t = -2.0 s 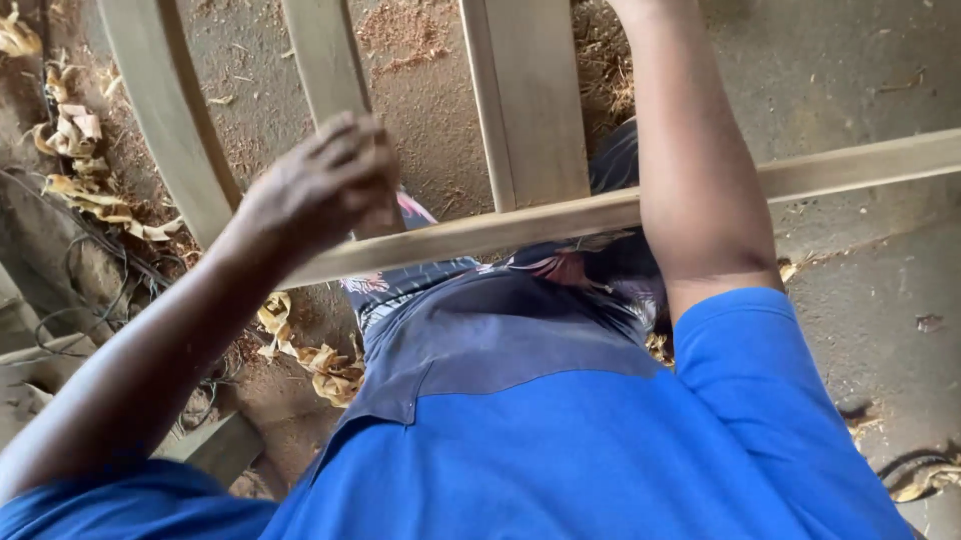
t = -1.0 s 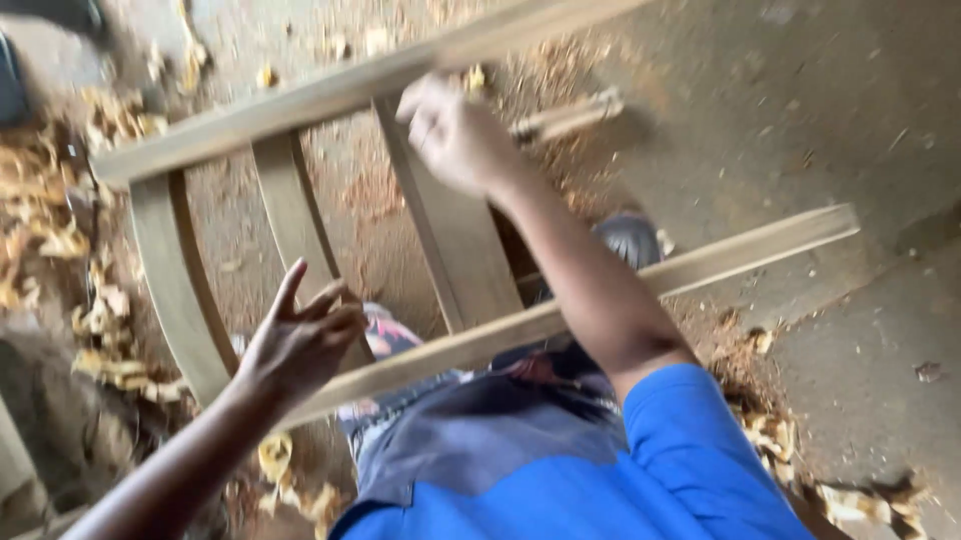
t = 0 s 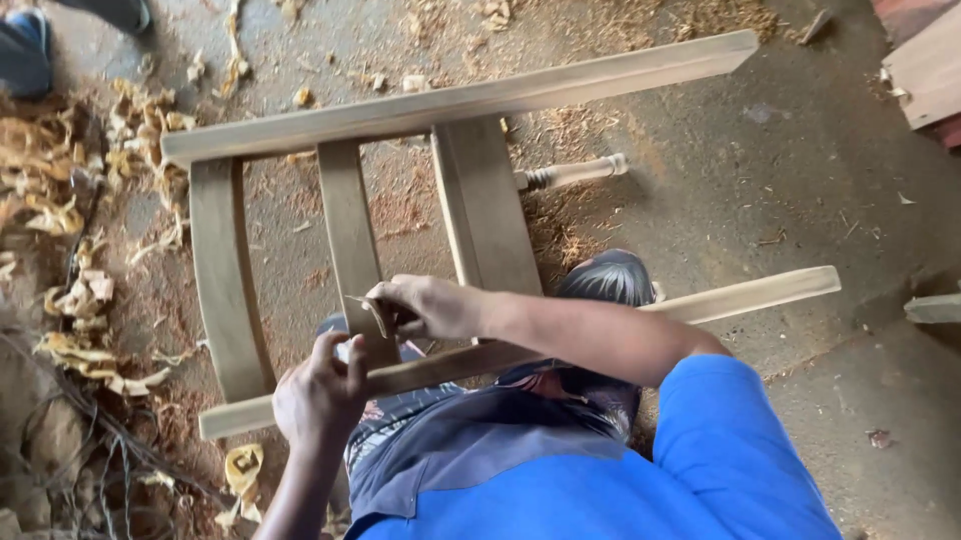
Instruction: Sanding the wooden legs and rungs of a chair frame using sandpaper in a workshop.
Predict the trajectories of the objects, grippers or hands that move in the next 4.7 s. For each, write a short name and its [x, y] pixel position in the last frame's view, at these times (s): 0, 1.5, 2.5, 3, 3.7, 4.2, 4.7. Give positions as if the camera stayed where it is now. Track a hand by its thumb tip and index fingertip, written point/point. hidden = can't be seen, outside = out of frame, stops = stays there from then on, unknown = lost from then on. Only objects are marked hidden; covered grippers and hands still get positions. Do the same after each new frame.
wooden chair frame: [458, 233] [430, 248] [420, 264] [428, 258] [417, 258] [433, 260] [428, 256]
folded piece of sandpaper: [375, 312] [363, 171] [346, 168] [361, 167] [391, 224] [376, 187] [362, 173]
left hand: [361, 345]/[342, 345] [370, 350]/[354, 357] stops
right hand: [390, 340]/[364, 297] [354, 215]/[366, 169] [349, 190]/[342, 156] [358, 186]/[360, 150] [385, 236]/[389, 206] [368, 211]/[371, 174] [357, 204]/[360, 169]

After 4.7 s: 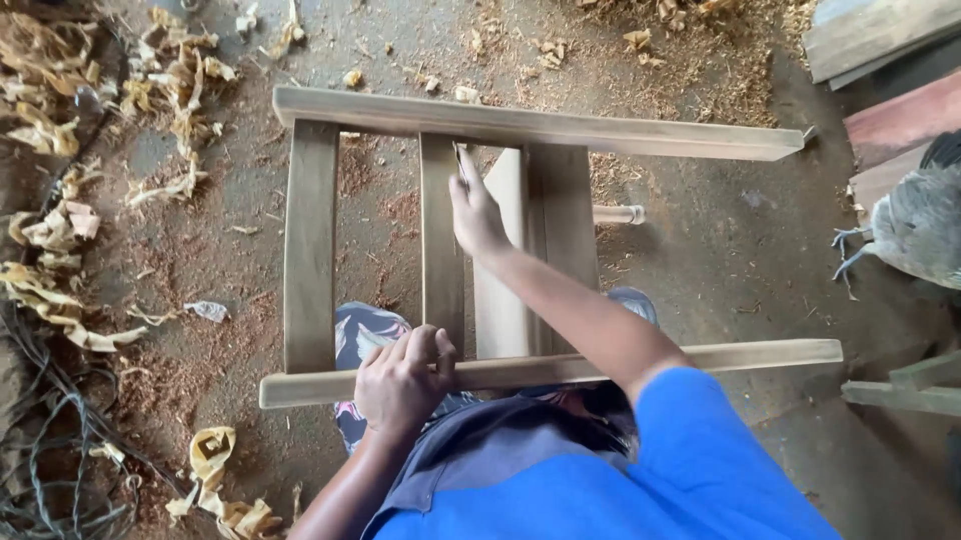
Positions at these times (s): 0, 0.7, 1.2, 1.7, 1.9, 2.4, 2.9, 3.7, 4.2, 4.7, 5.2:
folded piece of sandpaper: [458, 160] [456, 213] [461, 217] [463, 241] [462, 194] [457, 211] [461, 224] [443, 195] [456, 326] [381, 124] [389, 114]
left hand: [433, 334]/[431, 336] [429, 334]/[430, 338] [427, 332]/[427, 334] [429, 334]/[431, 337] [431, 335]/[433, 339] [427, 337]/[428, 338] [432, 333]/[428, 309] [428, 343]/[403, 309] [428, 343]/[419, 312] [415, 345]/[410, 334] [354, 311]/[308, 290]
right hand: [448, 190]/[454, 156] [449, 237]/[457, 191] [453, 237]/[460, 195] [457, 252]/[460, 212] [451, 210]/[459, 180] [443, 233]/[461, 204] [451, 248]/[463, 210] [442, 225]/[446, 183] [470, 350]/[459, 306] [381, 114]/[389, 114] [391, 120]/[402, 103]

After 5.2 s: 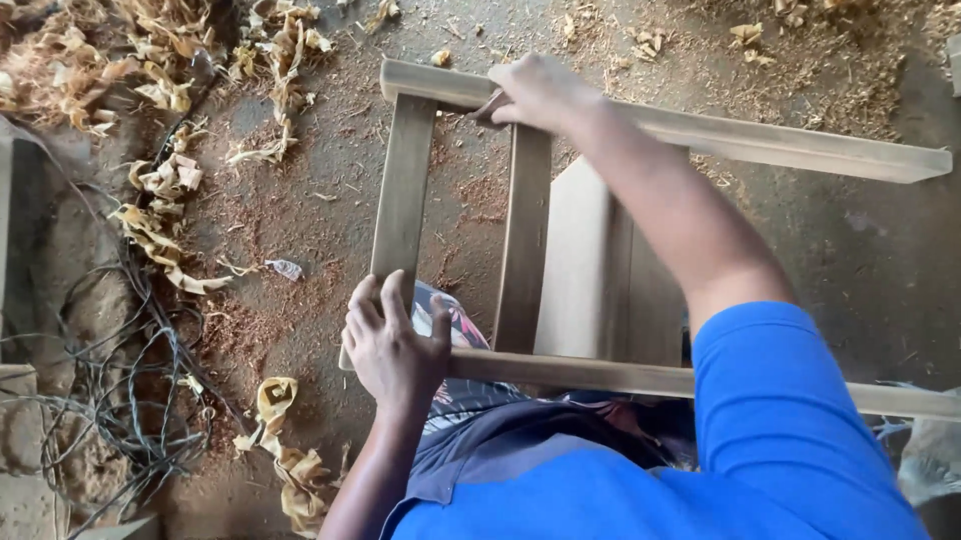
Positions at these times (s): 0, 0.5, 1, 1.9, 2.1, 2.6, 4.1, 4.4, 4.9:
folded piece of sandpaper: [491, 108] [474, 118] [478, 123] [581, 127] [522, 116] [574, 129] [553, 114] [534, 111] [518, 105]
left hand: [438, 304]/[398, 278] [427, 304]/[399, 285] [430, 302]/[409, 293] [431, 302]/[412, 295] [431, 300]/[411, 296] [436, 301]/[411, 295] [426, 296]/[409, 296] [430, 294]/[411, 287] [405, 273]/[364, 288]
right hand: [493, 114]/[506, 98] [492, 100]/[488, 86] [489, 113]/[499, 89] [568, 122]/[580, 122] [512, 104]/[541, 110] [560, 123]/[593, 120] [539, 112]/[546, 98] [521, 111]/[543, 101] [505, 108]/[537, 97]

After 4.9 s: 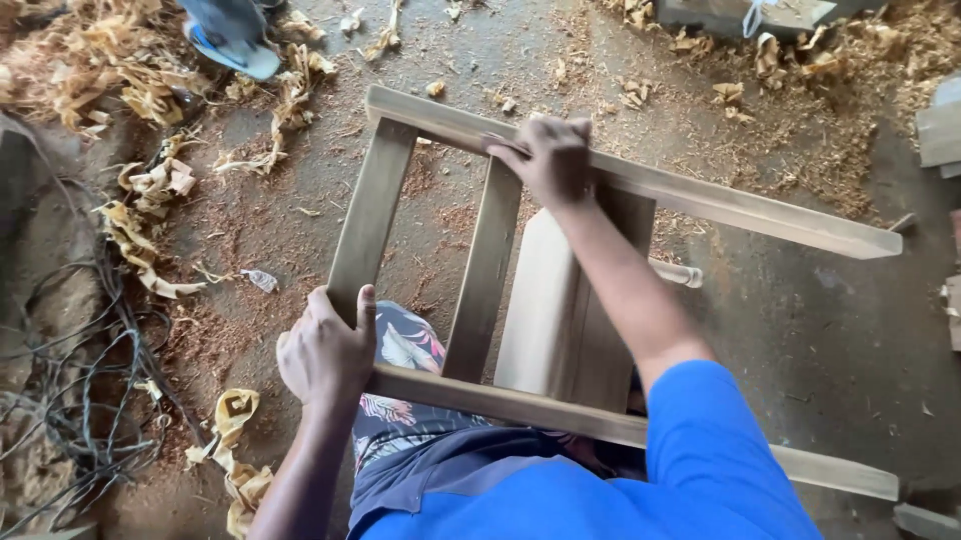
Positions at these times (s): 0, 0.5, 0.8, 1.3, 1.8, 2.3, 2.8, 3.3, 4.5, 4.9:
wooden chair frame: [568, 297] [559, 303] [545, 290] [546, 299] [544, 302] [562, 290] [558, 318] [565, 305] stops
folded piece of sandpaper: [506, 145] [543, 158] [357, 98] [408, 98] [411, 107] [537, 150] [542, 174] [553, 162] [550, 162] [542, 156]
left hand: [371, 291]/[330, 300] [366, 294]/[329, 293] [354, 286]/[319, 291] [375, 286]/[337, 283] [381, 289]/[340, 282] [364, 284]/[332, 277] [351, 286]/[322, 290] [355, 283]/[329, 292] [376, 247]/[358, 283] [380, 251]/[357, 279]
right hand: [493, 146]/[525, 140] [529, 161]/[536, 145] [361, 93]/[357, 80] [418, 98]/[423, 92] [417, 110]/[412, 95] [534, 155]/[526, 137] [537, 173]/[536, 152] [558, 171]/[551, 147] [532, 159]/[545, 147] [520, 157]/[544, 155]

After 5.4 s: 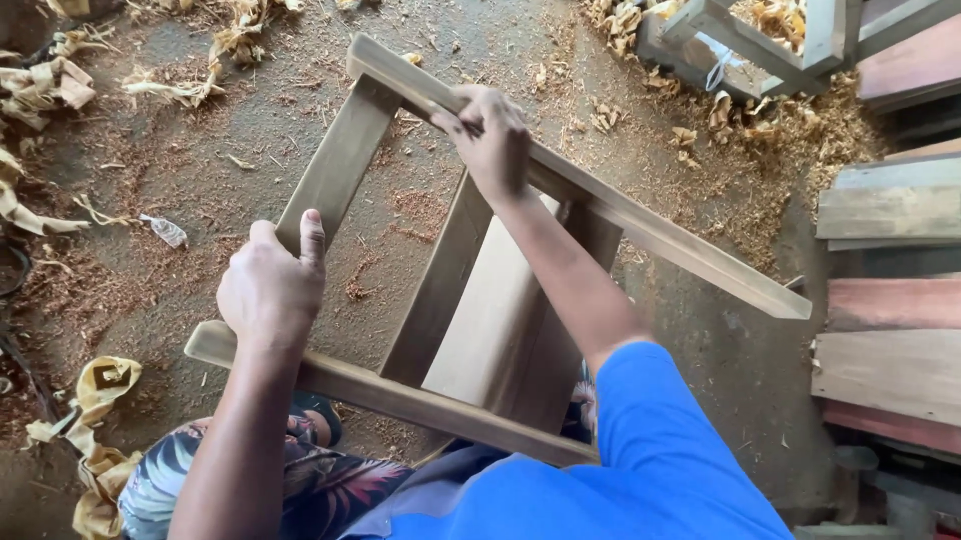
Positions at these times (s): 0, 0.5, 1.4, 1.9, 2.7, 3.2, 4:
folded piece of sandpaper: [458, 118] [460, 110] [533, 177] [599, 180] [662, 231] [607, 208] [657, 237]
left hand: [312, 213]/[285, 259] [315, 222]/[284, 263] [317, 217]/[287, 257] [314, 214]/[273, 242] [314, 217]/[270, 237] [311, 220]/[271, 242] [305, 217]/[282, 253]
right hand: [435, 110]/[459, 102] [445, 110]/[447, 90] [510, 168]/[509, 162] [592, 180]/[591, 173] [632, 224]/[690, 178] [579, 200]/[634, 154] [643, 242]/[685, 194]

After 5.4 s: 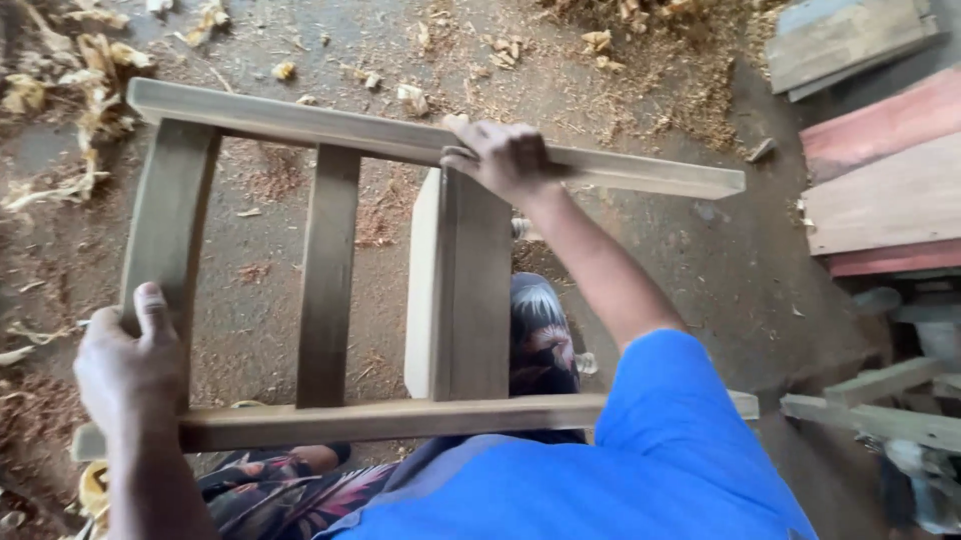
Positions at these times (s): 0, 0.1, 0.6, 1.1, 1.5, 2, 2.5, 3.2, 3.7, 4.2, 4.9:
folded piece of sandpaper: [461, 153] [477, 156] [523, 159] [394, 125] [507, 161] [503, 153] [509, 154] [517, 166] [474, 136] [296, 94] [368, 127]
left hand: [147, 290]/[150, 332] [147, 292]/[147, 334] [145, 285]/[152, 330] [146, 284]/[151, 330] [156, 290]/[157, 334] [142, 283]/[147, 330] [119, 273]/[139, 321] [150, 270]/[157, 322] [146, 266]/[157, 315] [135, 274]/[160, 322] [151, 269]/[161, 321]
right hand: [457, 159]/[457, 114] [468, 156]/[463, 117] [512, 153]/[509, 130] [385, 135]/[375, 117] [485, 166]/[493, 126] [481, 158]/[477, 136] [491, 153]/[486, 135] [494, 162]/[496, 135] [447, 139]/[442, 114] [272, 99]/[317, 115] [352, 134]/[333, 108]

